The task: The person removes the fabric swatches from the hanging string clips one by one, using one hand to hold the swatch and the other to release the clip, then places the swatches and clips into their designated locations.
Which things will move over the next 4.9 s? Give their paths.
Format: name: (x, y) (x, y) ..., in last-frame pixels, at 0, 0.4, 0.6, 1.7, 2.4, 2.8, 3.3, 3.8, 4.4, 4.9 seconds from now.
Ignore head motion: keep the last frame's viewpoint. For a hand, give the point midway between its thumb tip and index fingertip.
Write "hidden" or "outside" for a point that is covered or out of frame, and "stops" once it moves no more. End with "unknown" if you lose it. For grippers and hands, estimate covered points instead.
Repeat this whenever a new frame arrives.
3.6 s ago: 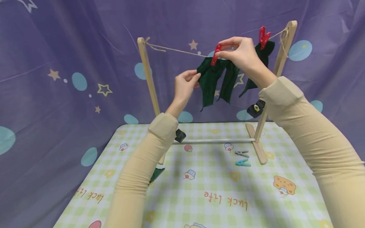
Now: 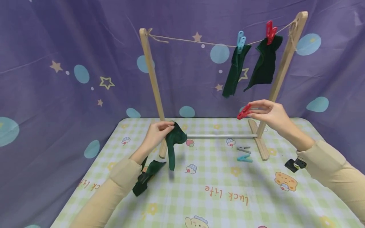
dark green fabric swatch: (175, 137) (173, 147) (172, 151) (174, 165) (174, 171) (172, 172) (171, 174) stops
red clothespin: (244, 112) (245, 127) (246, 132) (246, 155) (247, 161) (249, 163) (248, 166) stops
left hand: (170, 125) (169, 134) (169, 138) (171, 153) (172, 155) (168, 155) (167, 159) (168, 161) (167, 155) (173, 140)
right hand: (243, 110) (245, 125) (245, 130) (245, 153) (248, 159) (249, 161) (249, 164) (249, 165) (252, 158) (250, 134)

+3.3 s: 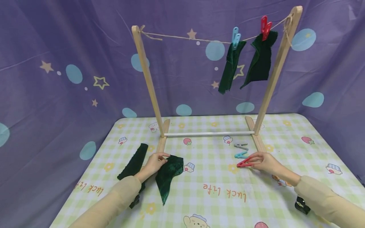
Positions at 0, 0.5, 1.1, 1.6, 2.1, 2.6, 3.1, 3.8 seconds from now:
left hand: (164, 158) (165, 160) (164, 154) (170, 139) (180, 124) (191, 109) (199, 93) (216, 76)
right hand: (246, 162) (246, 162) (249, 156) (247, 131) (248, 111) (250, 89) (248, 66) (244, 45)

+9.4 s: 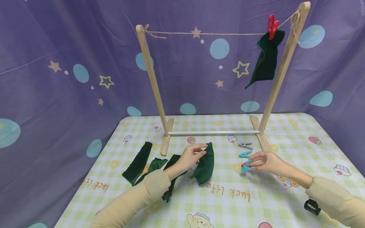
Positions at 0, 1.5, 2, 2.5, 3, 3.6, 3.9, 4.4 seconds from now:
dark green fabric strip: (205, 165) (195, 171) stops
light blue clothespin: (246, 167) (250, 173) stops
left hand: (203, 148) (191, 154) (192, 156) (190, 152) (197, 135) (210, 114) (217, 101) (230, 86)
right hand: (248, 164) (253, 172) (253, 172) (255, 161) (260, 133) (269, 102) (276, 82) (282, 56)

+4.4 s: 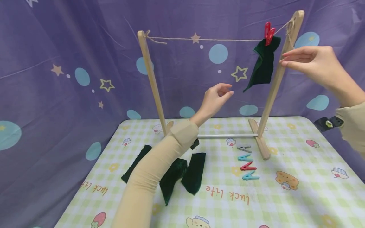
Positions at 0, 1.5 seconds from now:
left hand: (228, 89) (247, 73)
right hand: (278, 61) (271, 28)

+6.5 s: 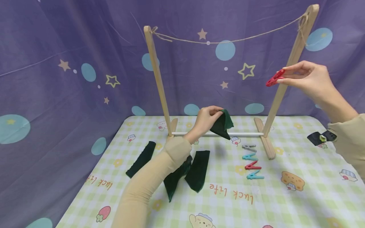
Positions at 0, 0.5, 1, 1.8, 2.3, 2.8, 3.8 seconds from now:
dark green pointed fabric swatch: (222, 124) (219, 133) (215, 143) (216, 157) (220, 166) (221, 174) (221, 176)
red clothespin: (275, 78) (271, 94) (267, 112) (262, 137) (260, 153) (258, 169) (256, 182)
left hand: (219, 111) (217, 120) (213, 128) (214, 142) (218, 152) (219, 158) (213, 163)
right hand: (277, 77) (272, 93) (267, 110) (261, 134) (259, 151) (258, 166) (256, 180)

